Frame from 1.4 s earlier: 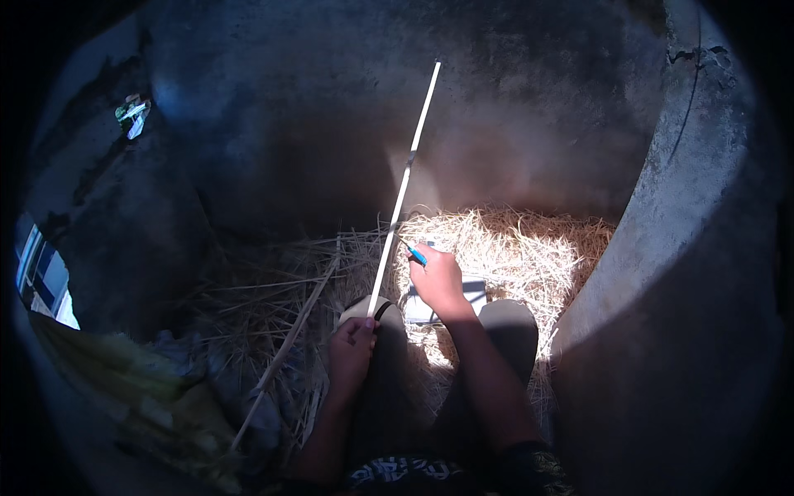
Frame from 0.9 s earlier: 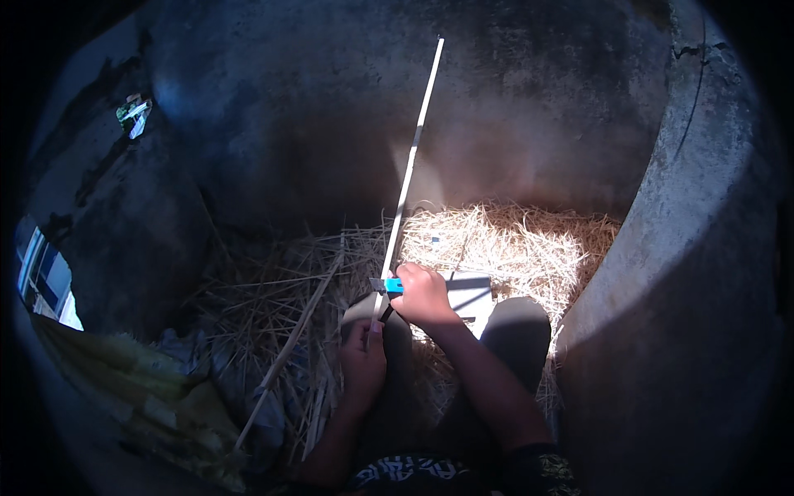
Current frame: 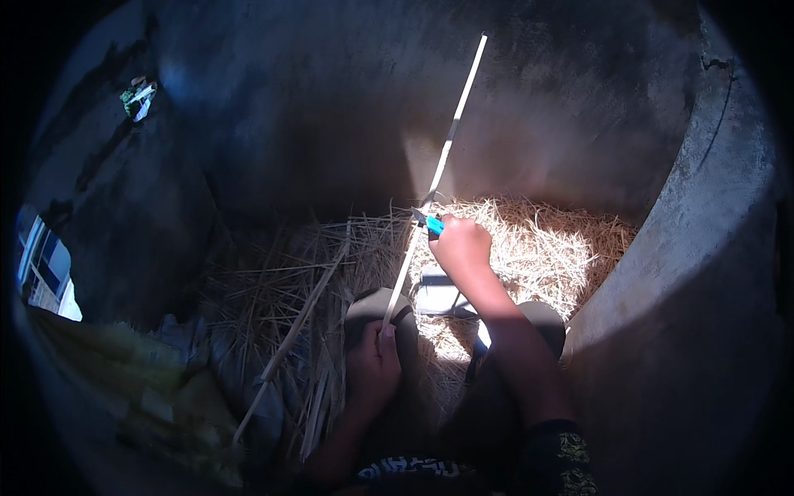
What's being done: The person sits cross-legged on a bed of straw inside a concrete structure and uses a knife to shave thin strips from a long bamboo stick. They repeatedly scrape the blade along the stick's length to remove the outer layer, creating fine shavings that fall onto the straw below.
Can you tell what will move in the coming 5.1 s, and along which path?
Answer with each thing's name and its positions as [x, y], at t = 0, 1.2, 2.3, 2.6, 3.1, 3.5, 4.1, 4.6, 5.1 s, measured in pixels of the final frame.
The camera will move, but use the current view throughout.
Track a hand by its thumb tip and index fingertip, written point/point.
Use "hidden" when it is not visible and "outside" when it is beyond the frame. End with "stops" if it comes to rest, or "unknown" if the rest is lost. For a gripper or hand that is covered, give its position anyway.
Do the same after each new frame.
long thin bamboo strip: [433, 190] [447, 205] [477, 216] [467, 200] [472, 210] [474, 203] [493, 193] [363, 170] [479, 196]
blue utility knife: [437, 226] [465, 206] [502, 210] [516, 212] [509, 209] [497, 205] [532, 205] [502, 208] [505, 214]
left hand: [389, 331]/[390, 330] [394, 335]/[394, 330] [391, 341]/[391, 338] [381, 340]/[381, 337] [382, 340]/[380, 335] [382, 340]/[380, 332] [373, 340]/[380, 341] [346, 324]/[354, 328] [381, 343]/[380, 338]
right hand: [442, 237]/[445, 232] [473, 215]/[473, 217] [484, 203]/[489, 211] [504, 182]/[496, 200] [481, 187]/[479, 206] [485, 188]/[482, 202] [512, 182]/[499, 206] [467, 204]/[472, 200] [483, 197]/[471, 197]

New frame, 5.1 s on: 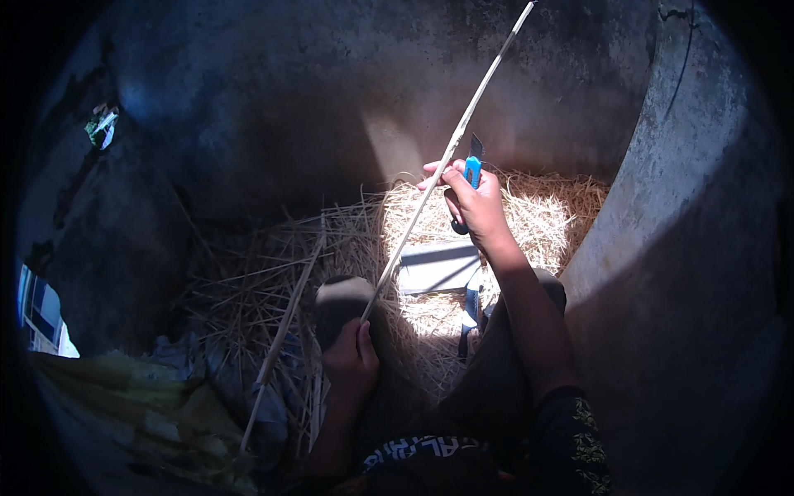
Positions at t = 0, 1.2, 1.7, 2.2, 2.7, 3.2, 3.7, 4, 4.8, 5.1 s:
long thin bamboo strip: [442, 167] [402, 158] [413, 162] [398, 164] [378, 181] [388, 196] [391, 212] [382, 215] [382, 226] [390, 229]
blue utility knife: [470, 182] [479, 180] [435, 205] [410, 239] [403, 226] [417, 201] [425, 196] [412, 216] [409, 239] [429, 217]
left hand: [365, 327]/[364, 322] [355, 326]/[357, 321] [356, 325]/[358, 323] [353, 321]/[359, 323] [347, 309]/[356, 326] [352, 321]/[359, 337] [359, 337]/[365, 353] [354, 332]/[365, 340] [363, 338]/[362, 338] [363, 346]/[363, 347]
right hand: [446, 168]/[434, 170] [455, 159]/[454, 166] [412, 205]/[429, 209] [395, 232]/[403, 234] [385, 208]/[397, 229] [412, 179]/[417, 201] [416, 178]/[422, 200] [400, 203]/[408, 218] [401, 235]/[404, 238] [423, 216]/[425, 217]

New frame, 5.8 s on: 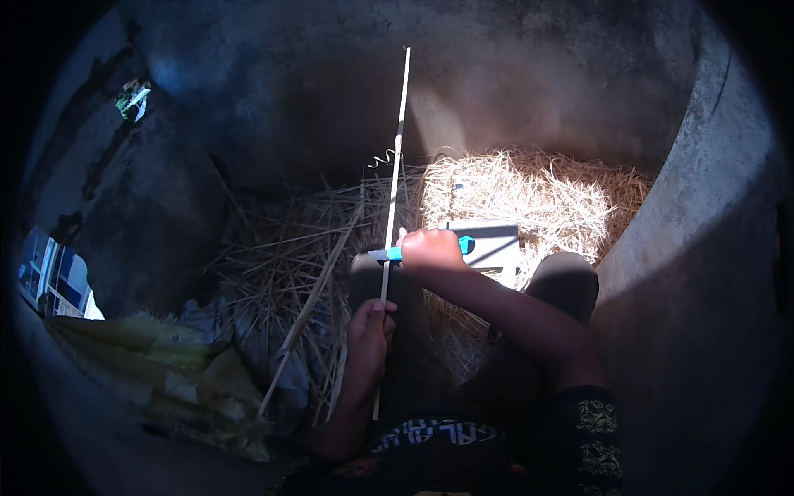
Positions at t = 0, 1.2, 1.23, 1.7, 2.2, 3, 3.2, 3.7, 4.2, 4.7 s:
long thin bamboo strip: [393, 198] [418, 172] [422, 171] [433, 168] [441, 166] [446, 165] [448, 163] [447, 177] [443, 177] [427, 181]
blue utility knife: [422, 252] [459, 173] [465, 170] [479, 171] [485, 166] [479, 171] [477, 174] [478, 172] [484, 179] [508, 231]
left hand: [380, 304]/[393, 311] [383, 321]/[393, 329] [385, 322]/[394, 329] [391, 323]/[397, 329] [389, 322]/[398, 331] [376, 320]/[383, 332] [376, 321]/[381, 331] [379, 322]/[384, 333] [390, 322]/[403, 311] [363, 241]/[384, 255]
right hand: [404, 240]/[414, 249] [440, 170]/[446, 181] [440, 166]/[445, 179] [456, 145]/[446, 157] [454, 143]/[452, 161] [470, 140]/[460, 153] [470, 142]/[464, 153] [469, 143]/[466, 155] [467, 152]/[462, 165] [499, 201]/[499, 204]

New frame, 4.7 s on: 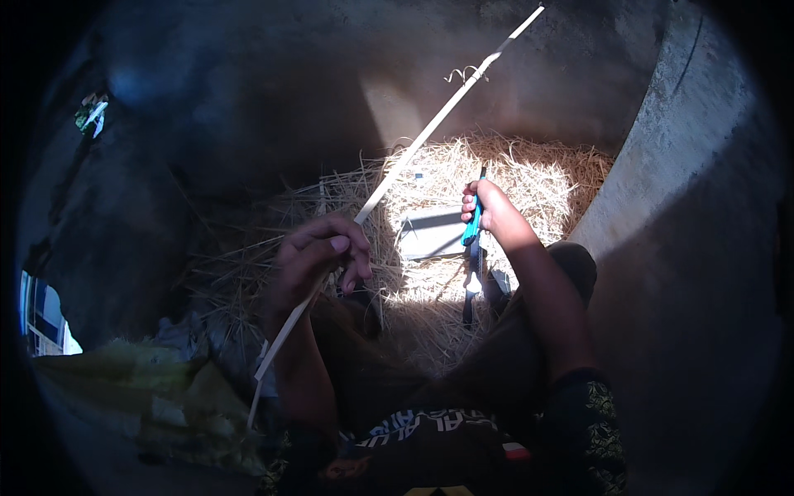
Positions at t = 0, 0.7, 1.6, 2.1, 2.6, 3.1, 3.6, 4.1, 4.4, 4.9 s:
long thin bamboo strip: [397, 169] [346, 209] [297, 238] [287, 218] [293, 219] [291, 227] [296, 243] [305, 227] [321, 241] [310, 237]
blue utility knife: [475, 215] [456, 316] stops
long knife with dark handle: [471, 283] [479, 273] [490, 262] [408, 187] [392, 251] [384, 256] [376, 245] [379, 242] [370, 248] [405, 241]
left hand: [337, 234]/[359, 247] [264, 189]/[328, 217] [227, 242]/[283, 231] [251, 206]/[285, 207] [249, 201]/[280, 207] [235, 203]/[264, 209] [236, 239]/[264, 232] [248, 209]/[278, 211] [227, 237]/[273, 244] [216, 235]/[262, 242]
right hand: [464, 186]/[464, 190] [467, 292]/[483, 291] [482, 302]/[492, 296] [425, 235]/[431, 243] [406, 277]/[420, 278] [405, 284]/[418, 282] [401, 282]/[414, 281] [402, 279]/[414, 278] [393, 286]/[406, 279] [418, 274]/[426, 280]

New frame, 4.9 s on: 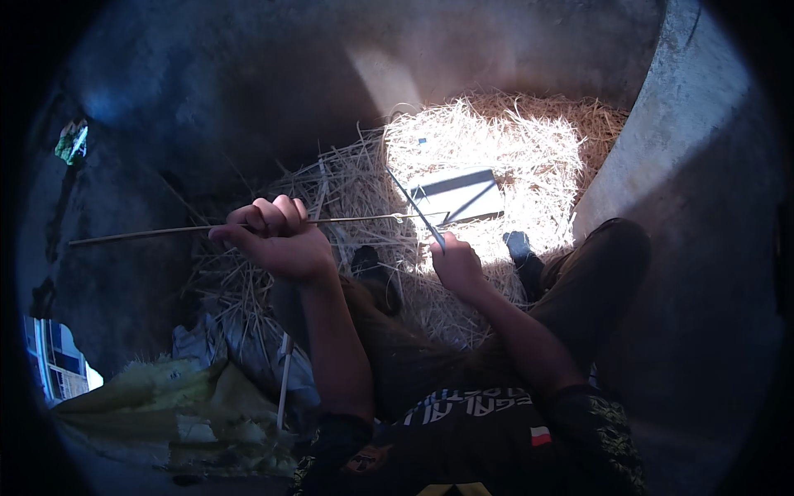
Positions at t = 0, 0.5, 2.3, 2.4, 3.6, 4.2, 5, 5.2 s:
long knife with dark handle: [418, 211] [412, 212] [387, 215] [379, 215] [417, 218] [354, 226] [387, 205] [399, 191]
left hand: [210, 237]/[263, 235] [217, 247]/[271, 237] [204, 253]/[257, 241] [204, 255]/[257, 242] [207, 247]/[260, 235] [202, 229]/[257, 247] [193, 237]/[249, 245] [197, 234]/[250, 242]
right hand: [435, 245]/[444, 249] [424, 243]/[435, 248] [409, 252]/[423, 255] [406, 253]/[420, 255] [430, 263]/[436, 265] [393, 263]/[407, 261] [411, 246]/[422, 262] [415, 247]/[423, 260]

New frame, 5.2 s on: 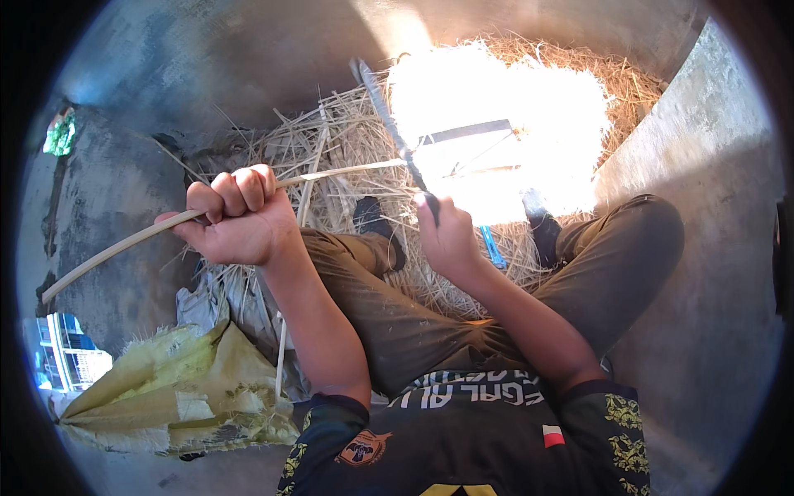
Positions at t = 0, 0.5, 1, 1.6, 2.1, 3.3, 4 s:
long thin bamboo strip: [288, 181] [295, 181] [331, 182] [330, 165] [358, 157] [297, 196] [330, 158]
long knife with dark handle: [398, 141] [443, 108] [450, 100] [425, 136] [432, 126] [477, 95] [410, 155]
left hand: [158, 220]/[217, 218] [158, 223]/[226, 221] [203, 194]/[270, 196] [229, 165]/[284, 171] [255, 135]/[317, 162] [175, 236]/[247, 240] [242, 149]/[276, 174]
right hand: [417, 205]/[426, 220] [451, 178]/[464, 211] [461, 175]/[473, 211] [438, 194]/[444, 212] [450, 185]/[450, 180] [480, 164]/[486, 192] [436, 195]/[443, 204]

